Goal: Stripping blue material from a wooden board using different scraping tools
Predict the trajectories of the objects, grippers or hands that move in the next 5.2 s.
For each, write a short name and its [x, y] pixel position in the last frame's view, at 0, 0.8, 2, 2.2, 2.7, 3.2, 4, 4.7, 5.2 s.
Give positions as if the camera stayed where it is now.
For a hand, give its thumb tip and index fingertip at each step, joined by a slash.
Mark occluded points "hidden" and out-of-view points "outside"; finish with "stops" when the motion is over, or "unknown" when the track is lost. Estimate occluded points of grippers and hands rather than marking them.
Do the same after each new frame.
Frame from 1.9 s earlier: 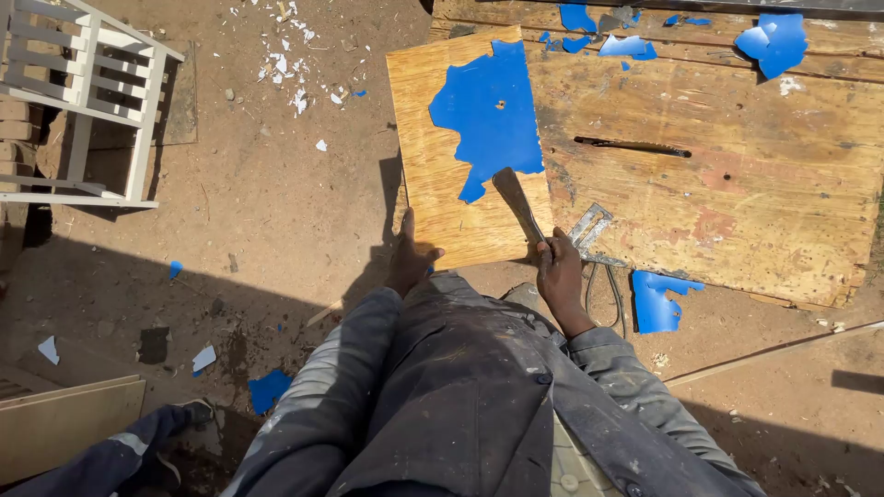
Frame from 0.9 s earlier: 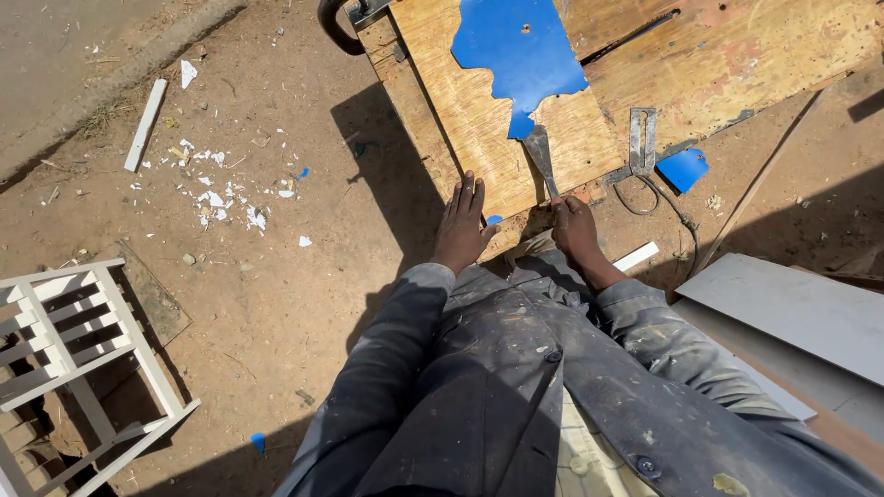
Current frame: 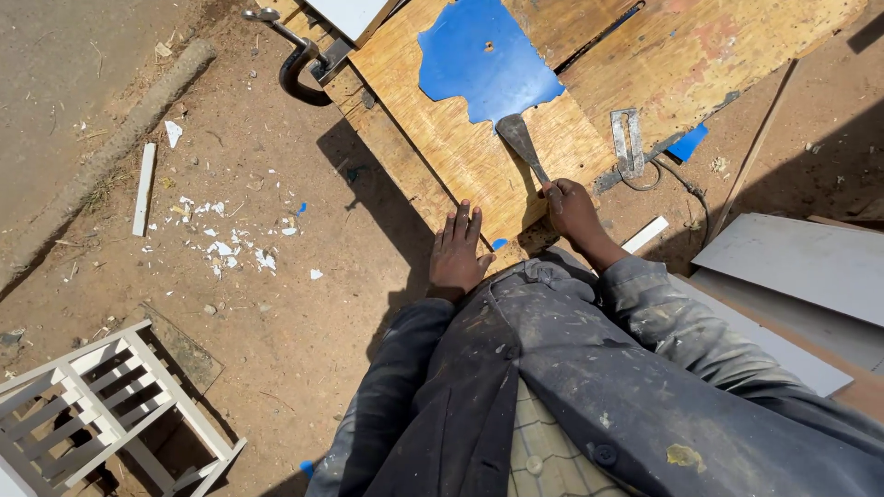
plywood board with blue laminate: [481, 110] [482, 109] [493, 95] [502, 102] [503, 102] [500, 93] [497, 95] [474, 105] [477, 103]
long flared metal scraper: [528, 152] [589, 145] [595, 107] [585, 100] [582, 90] [589, 115] [505, 64] [448, 141] [439, 112]
left hand: [494, 256]/[476, 208] [490, 253]/[479, 207] [557, 202]/[493, 194] [576, 194]/[497, 191] [575, 186]/[494, 189] [570, 187]/[492, 187] [570, 184]/[491, 186] [479, 247]/[472, 234] [460, 254]/[450, 248]
right hand: [552, 181]/[547, 198] [613, 177]/[606, 170] [647, 120]/[631, 116] [614, 101]/[597, 101] [610, 91]/[592, 91] [642, 111]/[627, 112] [554, 73]/[541, 86] [475, 181]/[464, 188] [444, 142]/[433, 156]

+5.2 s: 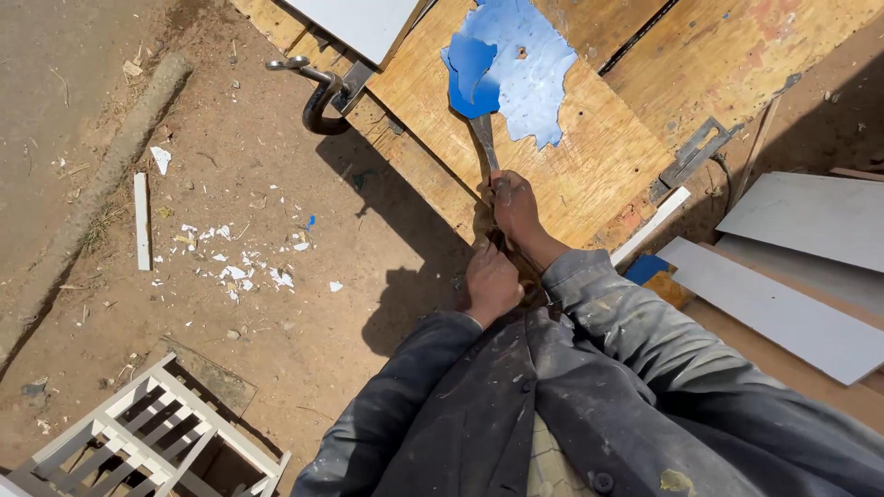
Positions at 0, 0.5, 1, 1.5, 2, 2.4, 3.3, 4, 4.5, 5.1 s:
plywood board with blue laminate: [519, 121] [529, 119] [536, 128] [535, 140] [525, 154] [497, 186] [505, 160] stops
long flared metal scraper: [486, 142] [494, 127] [504, 134] [480, 155] [480, 168] [452, 228] [442, 223] [447, 224] [436, 214] [432, 209]
left hand: [518, 283]/[506, 277] [547, 285]/[521, 274] [541, 290]/[522, 276] [511, 261]/[503, 231] [433, 199]/[411, 141] [410, 261]/[394, 229] [391, 214]/[378, 218] stops
right hand: [496, 175]/[483, 189] [496, 146]/[487, 152] [500, 162]/[489, 169] [483, 177]/[467, 188] [481, 186]/[471, 197] [462, 244]/[458, 264] [443, 228]/[437, 246] [450, 237]/[443, 255] [441, 218]/[430, 218] [433, 206]/[427, 223]

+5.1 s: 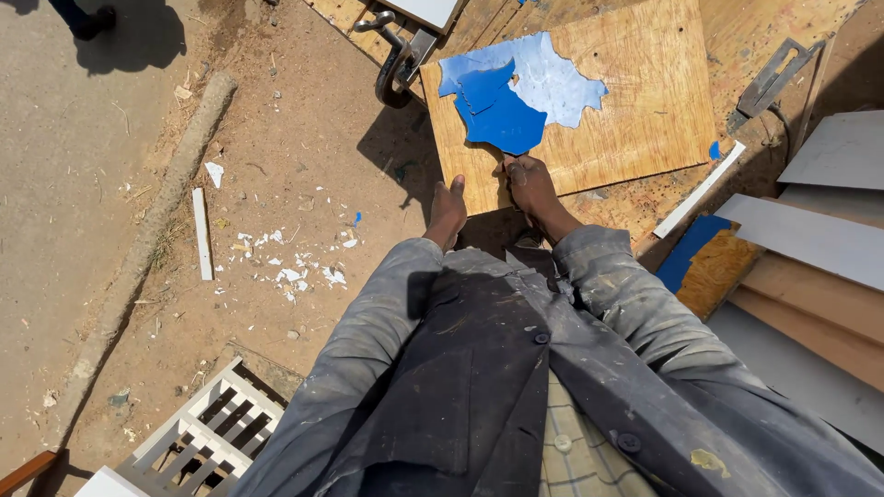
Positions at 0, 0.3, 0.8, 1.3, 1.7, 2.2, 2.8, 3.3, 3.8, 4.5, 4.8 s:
plywood board with blue laminate: [569, 102] [574, 105] [583, 120] [584, 122] [571, 105] stops
long flared metal scraper: [506, 157] [517, 164] [515, 158] [524, 192] [511, 146] [513, 152] [475, 150] [472, 98] [521, 76] [614, 125] [605, 126]
left hand: [460, 174]/[441, 185] [468, 181]/[450, 192] [473, 193]/[451, 204] [476, 191]/[449, 192] [464, 176]/[440, 175] [463, 173]/[440, 174] [464, 178]/[441, 182] [464, 189]/[440, 186] [463, 188]/[438, 183] [461, 192]/[440, 185] [457, 190]/[443, 188]
right hand: [508, 153]/[501, 173] [514, 160]/[510, 183] [517, 166]/[509, 168] [541, 216]/[537, 216] [514, 149]/[503, 152] [537, 194]/[526, 204] [498, 184]/[487, 197] [493, 136]/[479, 145] [538, 115]/[523, 129] [629, 166]/[630, 158] [622, 168]/[623, 148]

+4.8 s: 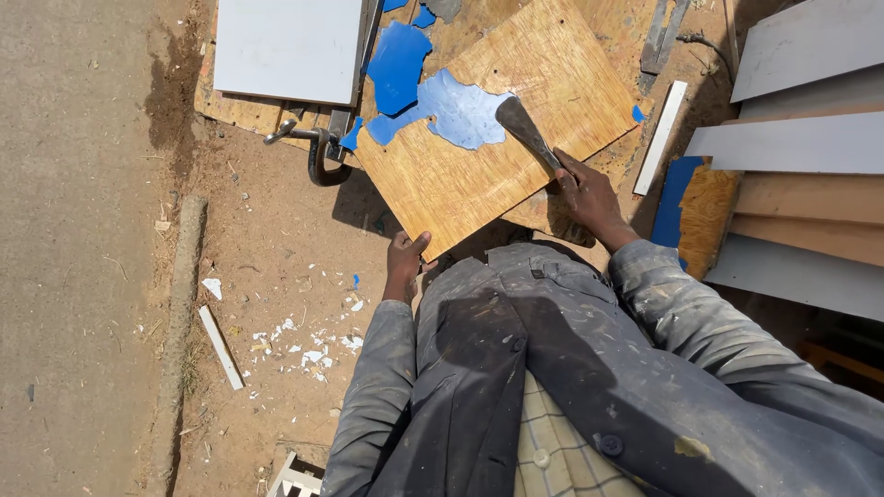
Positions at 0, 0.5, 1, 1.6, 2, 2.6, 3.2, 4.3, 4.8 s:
plywood board with blue laminate: [497, 121] [498, 125] [498, 126] [509, 120] [501, 131] [513, 110] [523, 98] [507, 106] [505, 113]
long flared metal scraper: [529, 135] [592, 101] [527, 141] [493, 78] [509, 127] [511, 32] [513, 11] [509, 35] [529, 38]
left hand: [425, 234]/[414, 235] [427, 234]/[415, 238] [426, 234]/[415, 241] [434, 245]/[438, 252] [482, 313]/[484, 315] [499, 238]/[497, 244] [578, 150]/[525, 197] stops
right hand: [558, 167]/[554, 148] [605, 148]/[608, 119] [571, 166]/[556, 143] [525, 110]/[513, 89] [564, 131]/[543, 121] [566, 23]/[543, 18] outside [562, 13]/[537, 16] [585, 9]/[562, 11]

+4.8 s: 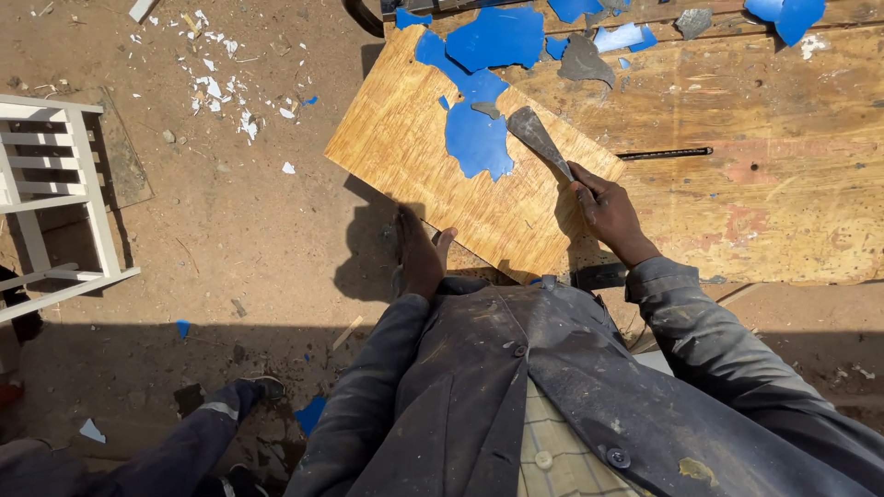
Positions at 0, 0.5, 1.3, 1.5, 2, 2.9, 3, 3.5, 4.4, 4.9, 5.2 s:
long flared metal scraper: [543, 145] [478, 139] [531, 95] [467, 151] [613, 119] [738, 193] stops
slotted metal plane blade: [599, 276] [599, 276] [599, 276] [599, 276] [599, 276] [599, 276] [615, 274] [602, 273] [500, 198] [513, 211] [504, 192]
left hand: [459, 231]/[406, 208] [459, 232]/[405, 207] [458, 231]/[404, 207] [457, 232]/[404, 208] [458, 234]/[406, 208] [462, 230]/[402, 203] [458, 228]/[405, 203] [469, 239]/[451, 209] [476, 260]/[457, 208] stops
right hand: [574, 182]/[569, 163] [520, 170]/[508, 156] [538, 132]/[532, 126] [512, 171]/[504, 168] [640, 153]/[637, 149] [630, 268]/[641, 289] [597, 269]/[600, 285] [594, 269]/[594, 273] [499, 205]/[514, 179] [510, 219]/[528, 192] [502, 198]/[520, 176]

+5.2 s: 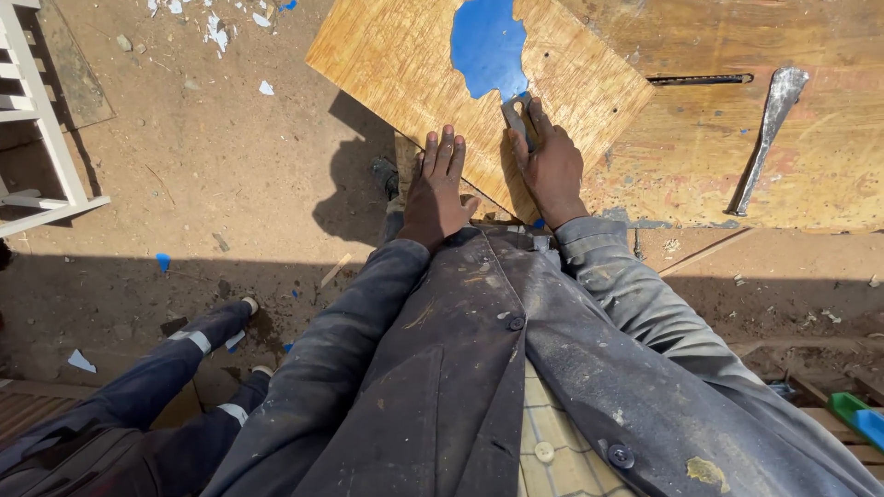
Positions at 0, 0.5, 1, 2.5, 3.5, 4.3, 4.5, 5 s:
plywood board with blue laminate: [481, 76] [480, 80] [478, 80] [477, 87] [479, 89] [492, 80] [485, 98] [497, 131]
slotted metal plane blade: [521, 120] [529, 126] [529, 124] [531, 127] [487, 139] [470, 102] [466, 129] [471, 166]
left hand: [478, 201]/[463, 140] [482, 201]/[463, 141] [480, 197]/[461, 138] [482, 193]/[461, 136] [472, 186]/[457, 137] [369, 52]/[320, 16] [367, 91]/[320, 66] [384, 157]/[342, 151]
right hand: [513, 130]/[534, 105] [522, 142]/[541, 108] [523, 137]/[539, 104] [523, 134]/[541, 108] [484, 154]/[496, 118] [463, 100]/[487, 119] [455, 132]/[484, 146] [464, 171]/[490, 184]

